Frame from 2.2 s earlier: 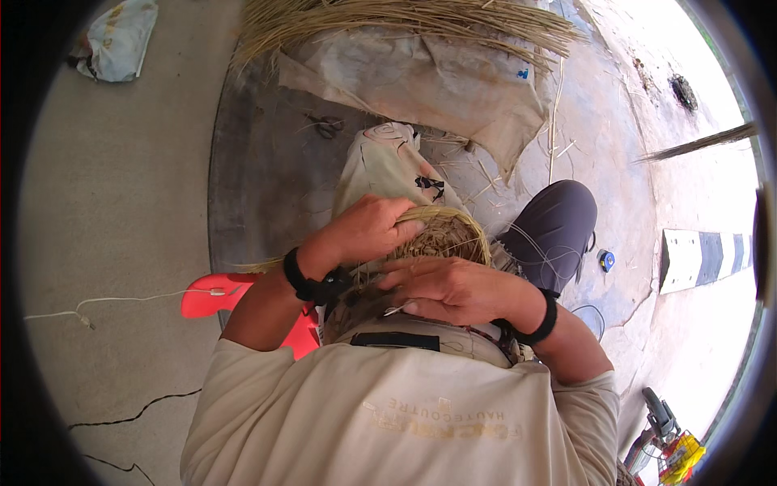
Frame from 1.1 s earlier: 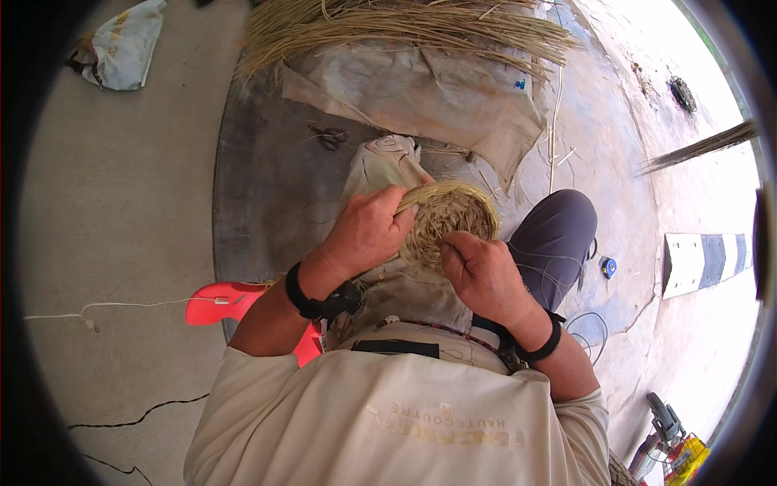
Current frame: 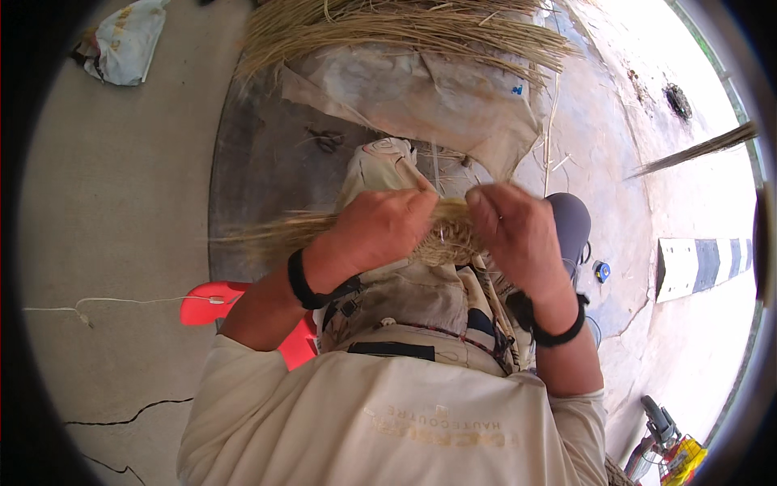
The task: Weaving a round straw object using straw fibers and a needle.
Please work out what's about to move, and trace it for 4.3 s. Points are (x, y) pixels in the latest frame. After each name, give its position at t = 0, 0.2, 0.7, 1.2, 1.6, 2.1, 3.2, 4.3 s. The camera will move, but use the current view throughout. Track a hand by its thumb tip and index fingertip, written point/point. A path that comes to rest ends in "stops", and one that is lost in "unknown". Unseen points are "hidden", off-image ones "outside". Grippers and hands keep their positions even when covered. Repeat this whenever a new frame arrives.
round woven straw basket: (447, 236) (461, 247) (415, 199) (248, 173) (425, 261) (436, 266) (453, 248) (403, 191)
metal needle with thread: (435, 168) (466, 162) hidden hidden hidden (495, 248) (357, 345) hidden
left hand: (423, 218)/(424, 201) (443, 228)/(444, 219) (378, 184)/(385, 170) (222, 161)/(216, 158) (398, 229)/(412, 204) (425, 236)/(446, 215) (414, 242)/(429, 221) (366, 177)/(358, 169)
right hand: (465, 205)/(470, 208) (462, 182)/(470, 188) (616, 182)/(588, 157) (717, 284)/(715, 275) (510, 212)/(490, 196) (511, 228)/(489, 244) (384, 309)/(383, 300) (646, 261)/(640, 249)

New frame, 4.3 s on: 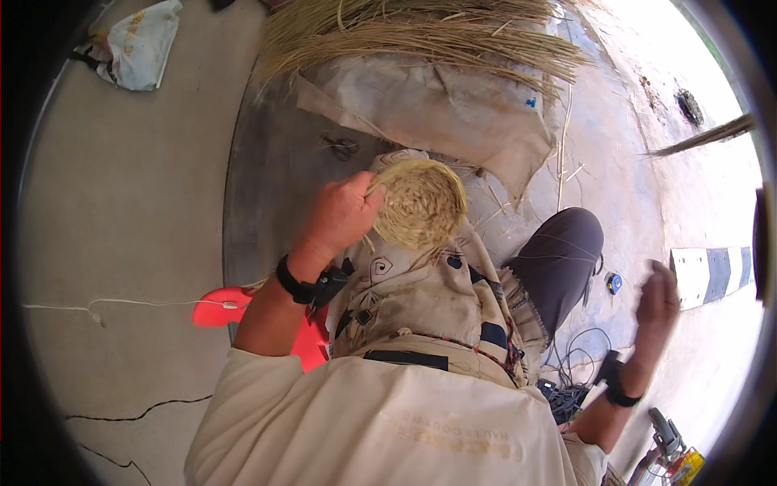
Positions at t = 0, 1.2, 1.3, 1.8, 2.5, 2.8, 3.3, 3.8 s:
round woven straw basket: (418, 204) (459, 216) (474, 218) (480, 263) (306, 182) (330, 204) (444, 279) (456, 286)
metal needle with thread: hidden hidden hidden (479, 204) (483, 225) (485, 233) (487, 245) hidden
left hand: (381, 189)/(373, 181) (424, 214)/(418, 197) (435, 223)/(431, 204) (451, 240)/(447, 234) (280, 169)/(270, 162) (301, 186)/(292, 177) (424, 250)/(450, 225) (444, 254)/(465, 234)
right hand: (656, 275)/(651, 263) (450, 248)/(457, 251) (453, 242)/(459, 244) (477, 175)/(477, 186) (669, 267)/(667, 263) (691, 271)/(692, 267) (493, 251)/(481, 250) (539, 185)/(523, 197)

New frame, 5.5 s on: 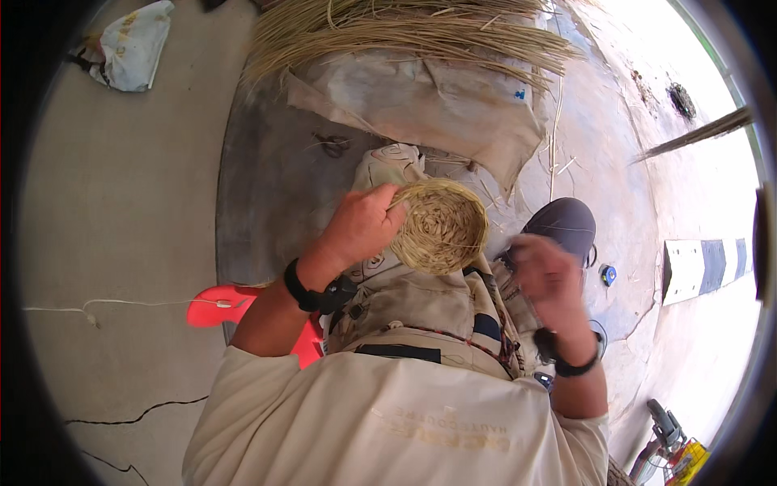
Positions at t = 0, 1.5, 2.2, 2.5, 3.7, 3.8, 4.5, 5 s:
round woven straw basket: (438, 226) (450, 232) (430, 218) (310, 174) (451, 276) (454, 278) (464, 280) (467, 259)
metal needle with thread: hidden hidden hidden hidden hidden (532, 228) (463, 292) (403, 341)
left hand: (403, 204)/(398, 192) (431, 219)/(433, 201) (393, 205)/(394, 197) (281, 172)/(279, 168) (435, 242)/(460, 221) (438, 245)/(465, 225) (437, 250)/(445, 232) (435, 253)/(447, 226)
right hand: (518, 261)/(515, 242) (467, 220)/(470, 210) (573, 179)/(547, 159) (627, 244)/(628, 234) (521, 239)/(507, 253) (553, 187)/(528, 190) (519, 208)/(508, 217) (411, 330)/(397, 317)

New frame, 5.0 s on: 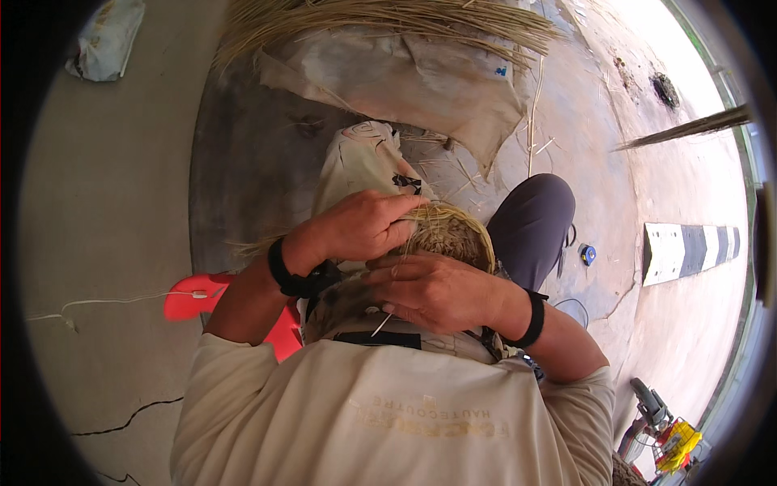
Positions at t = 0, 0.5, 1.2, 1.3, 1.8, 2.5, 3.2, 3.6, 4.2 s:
round woven straw basket: (446, 237) (395, 190) (418, 191) (419, 193) (435, 183) (434, 227) (293, 165) (305, 188) (418, 250)
metal needle with thread: (382, 324) (395, 274) (412, 207) (413, 207) (407, 191) hidden hidden hidden (483, 231)
left hand: (413, 232)/(424, 203) (359, 170)/(349, 162) (378, 182)/(367, 167) (382, 186)/(372, 169) (399, 199)/(391, 183) (416, 212)/(423, 193) (269, 153)/(257, 141) (274, 174)/(269, 156) (403, 220)/(430, 196)
right hand: (390, 313)/(375, 299) (659, 232)/(661, 213) (418, 221)/(419, 213) (419, 222)/(421, 216) (416, 202)/(422, 213) (436, 152)/(443, 155) (687, 223)/(693, 193) (666, 226)/(671, 207) (514, 196)/(487, 211)

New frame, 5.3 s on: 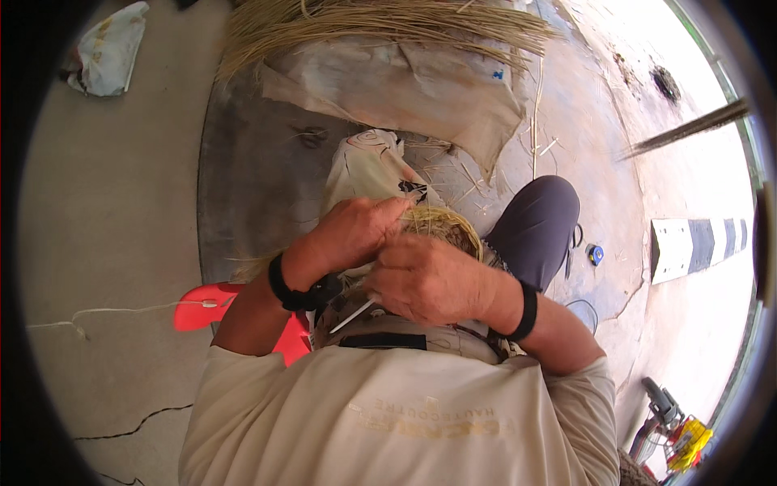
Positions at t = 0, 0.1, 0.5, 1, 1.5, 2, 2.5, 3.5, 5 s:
round woven straw basket: (439, 231) (435, 232) (423, 246) (405, 192) (432, 211) (446, 194) (445, 200) (349, 186) (417, 253)
metal needle with thread: (352, 317) (370, 308) (435, 300) (432, 261) (428, 218) (417, 197) (402, 150) (624, 160) (449, 197)
left hand: (404, 229)/(416, 201) (395, 224)/(402, 200) (405, 220)/(395, 213) (370, 166)/(362, 162) (399, 193)/(391, 180) (405, 197)/(393, 185) (411, 203)/(405, 183) (314, 176)/(312, 166) (395, 229)/(415, 189)
right hand: (393, 291)/(386, 279) (388, 298)/(371, 283) (463, 295)/(456, 283) (577, 247)/(573, 223) (439, 239)/(439, 236) (424, 217)/(427, 218) (419, 222)/(424, 219) (606, 205)/(599, 201) (465, 216)/(447, 211)

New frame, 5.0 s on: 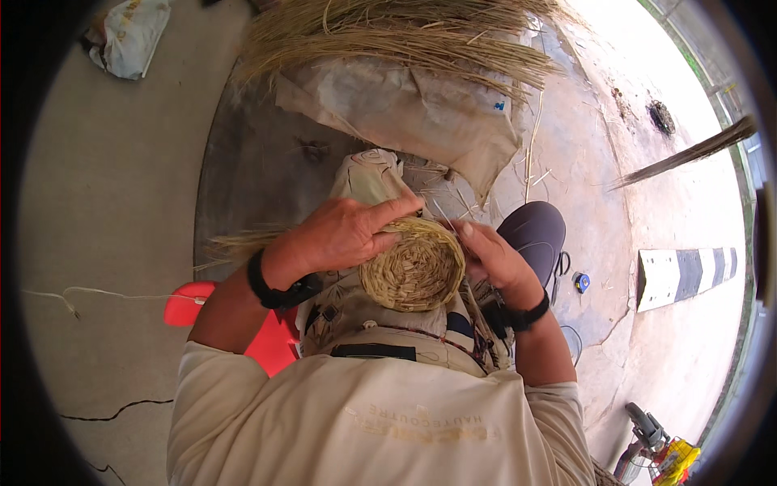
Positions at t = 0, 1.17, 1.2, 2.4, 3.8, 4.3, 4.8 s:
round woven straw basket: (412, 264) (422, 274) (422, 273) (317, 168) (419, 213) (429, 206) (420, 216)
metal needle with thread: (444, 215) hidden hidden hidden (417, 240) (406, 205) (394, 170)
left hand: (393, 240)/(414, 205) (393, 252)/(402, 230) (393, 250)/(403, 229) (286, 159)/(274, 163) (383, 201)/(374, 187) (396, 219)/(387, 202) (396, 213)/(393, 192)
right hand: (457, 233)/(441, 229) (460, 213)/(457, 224) (470, 195)/(462, 209) (674, 278)/(676, 267) (421, 246)/(422, 240) (408, 225)/(414, 228) (430, 223)/(433, 224)

